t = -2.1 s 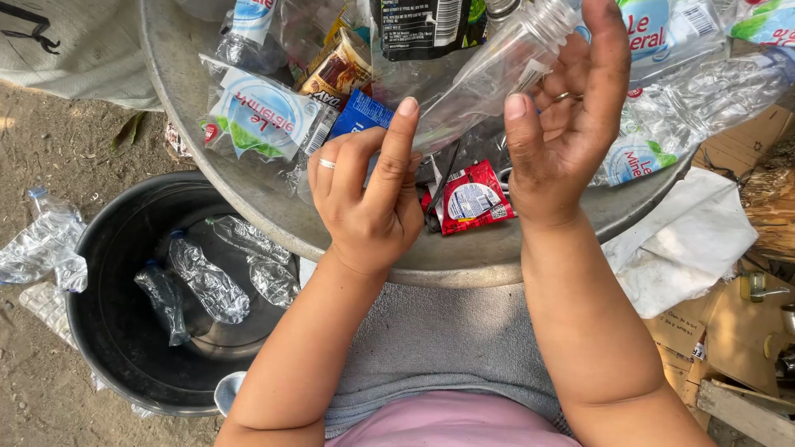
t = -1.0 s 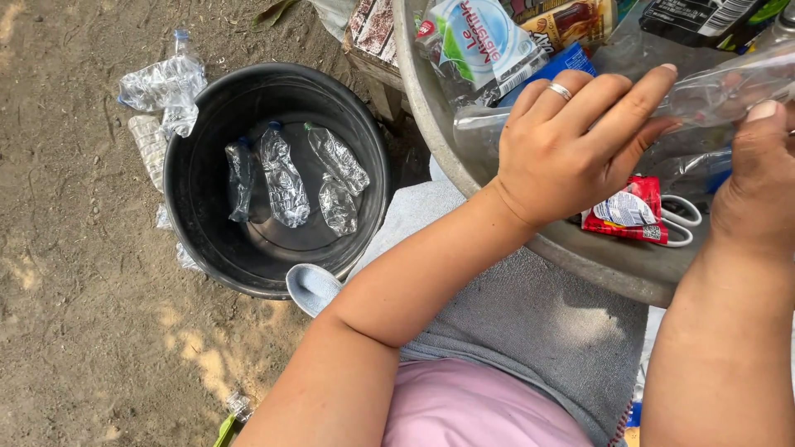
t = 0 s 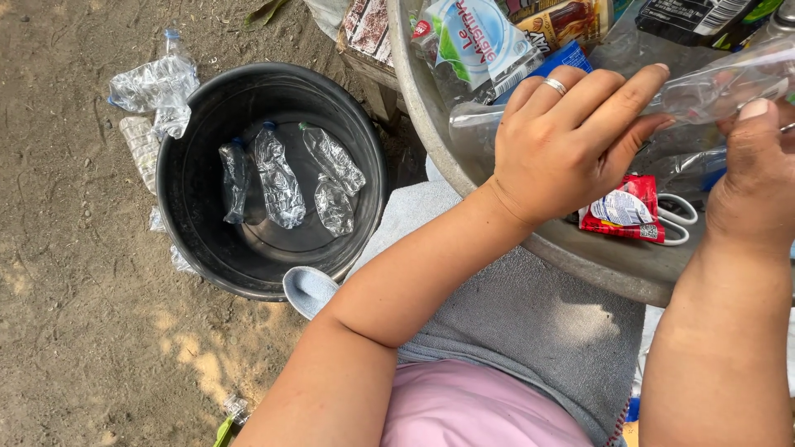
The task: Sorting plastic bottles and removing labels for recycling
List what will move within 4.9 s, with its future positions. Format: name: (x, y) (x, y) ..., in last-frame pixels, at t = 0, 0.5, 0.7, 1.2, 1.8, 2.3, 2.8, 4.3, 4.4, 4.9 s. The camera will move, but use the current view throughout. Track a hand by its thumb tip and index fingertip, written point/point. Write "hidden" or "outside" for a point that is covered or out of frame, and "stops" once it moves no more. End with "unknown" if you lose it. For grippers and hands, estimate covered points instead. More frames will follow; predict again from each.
left hand: (661, 110)/(658, 63) (660, 112)/(657, 64) (662, 112)/(659, 62) (662, 112)/(658, 65) (662, 111)/(662, 62) (664, 113)/(663, 64) (666, 117)/(668, 75) (635, 132)/(637, 106) (636, 132)/(637, 108) (644, 133)/(640, 107)
right hand: (760, 111)/(739, 91) (759, 111)/(740, 87) (761, 108)/(743, 86) (764, 108)/(748, 86) (786, 110)/(756, 76) (775, 103)/(765, 88) (775, 110)/(759, 85) (738, 109)/outside (740, 111)/outside (753, 103)/outside

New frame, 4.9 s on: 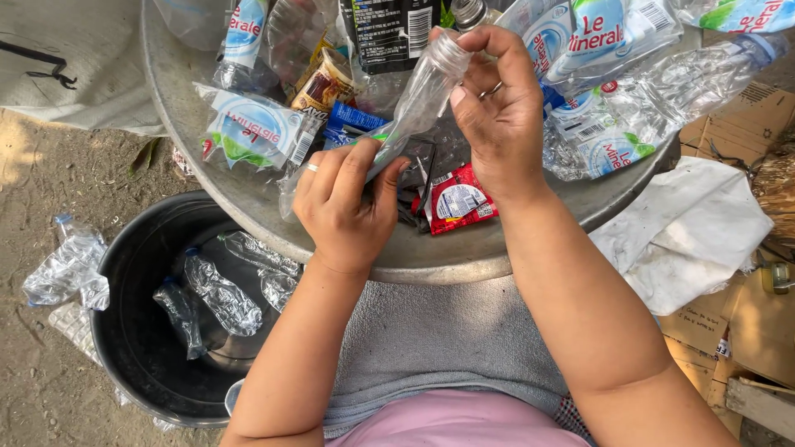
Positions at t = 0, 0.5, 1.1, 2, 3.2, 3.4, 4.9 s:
clear Joy dish soap bottle with green label: (391, 134) (367, 134) (375, 131) (386, 123) (380, 128) (383, 126) (326, 98)
left hand: (401, 154)/(375, 141) (398, 149)/(376, 150) (404, 148)/(390, 148) (402, 151)/(375, 134) (401, 152)/(376, 129) (400, 152)/(376, 129) (327, 138)/(295, 119)
right hand: (451, 102)/(465, 44) (429, 101)/(442, 72) (437, 89)/(440, 85) (453, 88)/(444, 82) (446, 91)/(453, 95) (452, 87)/(459, 91) (435, 206)/(432, 200)

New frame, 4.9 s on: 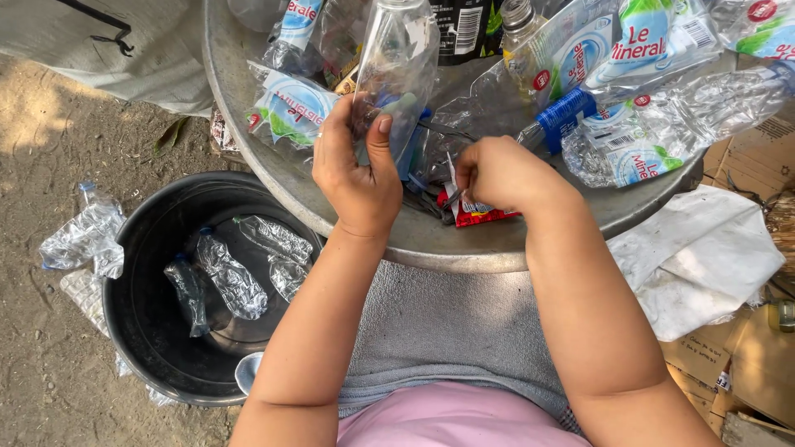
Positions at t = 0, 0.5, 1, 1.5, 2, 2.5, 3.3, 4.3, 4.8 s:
clear Joy dish soap bottle with green label: (395, 77) (398, 79) (414, 80) (400, 102) (422, 78) (406, 110) (471, 52) (443, 91) (446, 88)
left hand: (390, 116)/(363, 95) (393, 118)/(366, 95) (391, 126)/(369, 108) (367, 140)/(321, 86) (426, 161)/(388, 79) (359, 116)/(349, 92) (450, 151)/(410, 97) (408, 146)/(372, 98) (413, 148)/(377, 104)
right hand: (467, 200)/(465, 194) (474, 204)/(473, 199) (455, 125)/(464, 88) (443, 134)/(463, 120) (415, 157)/(420, 146) (505, 105)/(498, 99) (492, 75)/(498, 62) (418, 163)/(431, 149) (418, 161)/(434, 153)

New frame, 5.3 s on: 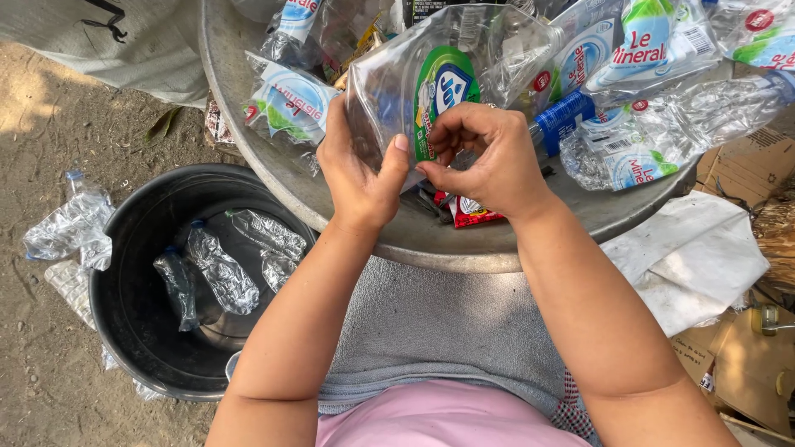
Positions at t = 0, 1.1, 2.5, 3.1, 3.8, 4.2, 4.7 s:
clear Joy dish soap bottle with green label: (437, 87) (429, 70) (425, 69) (426, 65) (423, 66) (425, 67) (419, 73)
left hand: (405, 137)/(369, 93) (389, 122)/(358, 95) (399, 127)/(358, 95) (418, 127)/(366, 95) (420, 143)/(372, 105) (414, 145)/(370, 108) (415, 147)/(360, 85)
right hand: (417, 166)/(433, 146) (419, 145)/(416, 149) (437, 143)/(432, 140) (429, 134)/(427, 138) (435, 132)/(434, 139) (437, 132)/(435, 137) (411, 163)/(436, 139)

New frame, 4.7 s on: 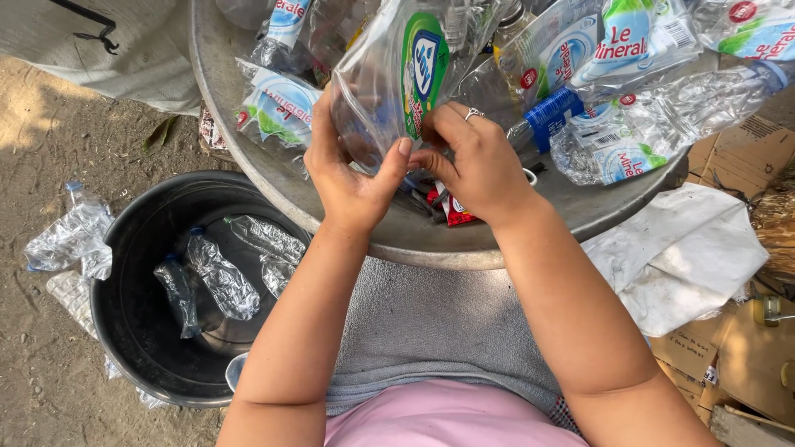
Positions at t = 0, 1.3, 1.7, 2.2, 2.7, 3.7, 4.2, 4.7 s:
clear Joy dish soap bottle with green label: (405, 70) (435, 71) (427, 60) (437, 65) (422, 120) (429, 117) (442, 115) (439, 128)
left hand: (404, 143)/(346, 83) (432, 146)/(366, 85) (411, 138)/(347, 87) (429, 153)/(359, 83) (418, 162)/(364, 77) (399, 133)/(367, 71) (443, 181)/(388, 79) (422, 163)/(381, 78)
right hand: (400, 160)/(425, 136) (422, 131)/(440, 155) (428, 125)/(435, 143) (410, 137)/(435, 146) (394, 168)/(424, 193) (396, 193)/(425, 179) (409, 165)/(427, 188) (406, 166)/(438, 199)

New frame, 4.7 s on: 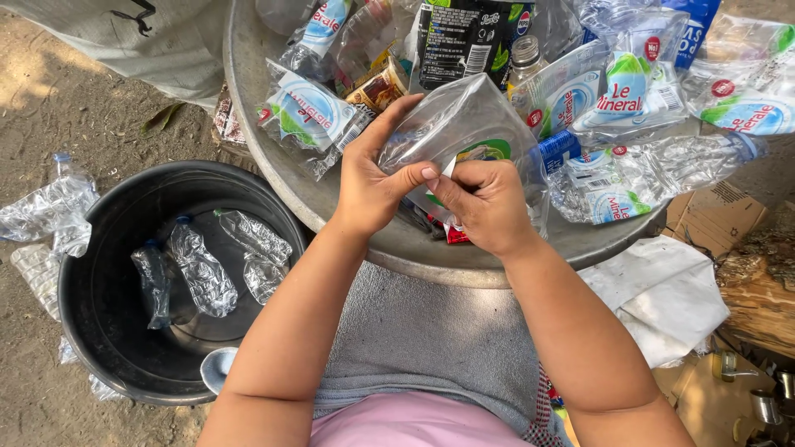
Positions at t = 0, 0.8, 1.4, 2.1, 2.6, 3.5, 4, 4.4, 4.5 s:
clear Joy dish soap bottle with green label: (465, 147) (461, 149) (450, 153) (455, 147) (458, 152) stops
left hand: (448, 175)/(420, 94) (438, 173)/(421, 98) (435, 175)/(409, 99) (440, 182)/(415, 101) (453, 174)/(425, 132) stops
right hand: (427, 178)/(451, 213) (432, 185)/(461, 218) (427, 184)/(456, 218) (431, 170)/(468, 203) (438, 177)/(477, 219) (442, 184)/(489, 227) (440, 187)/(496, 228) stops

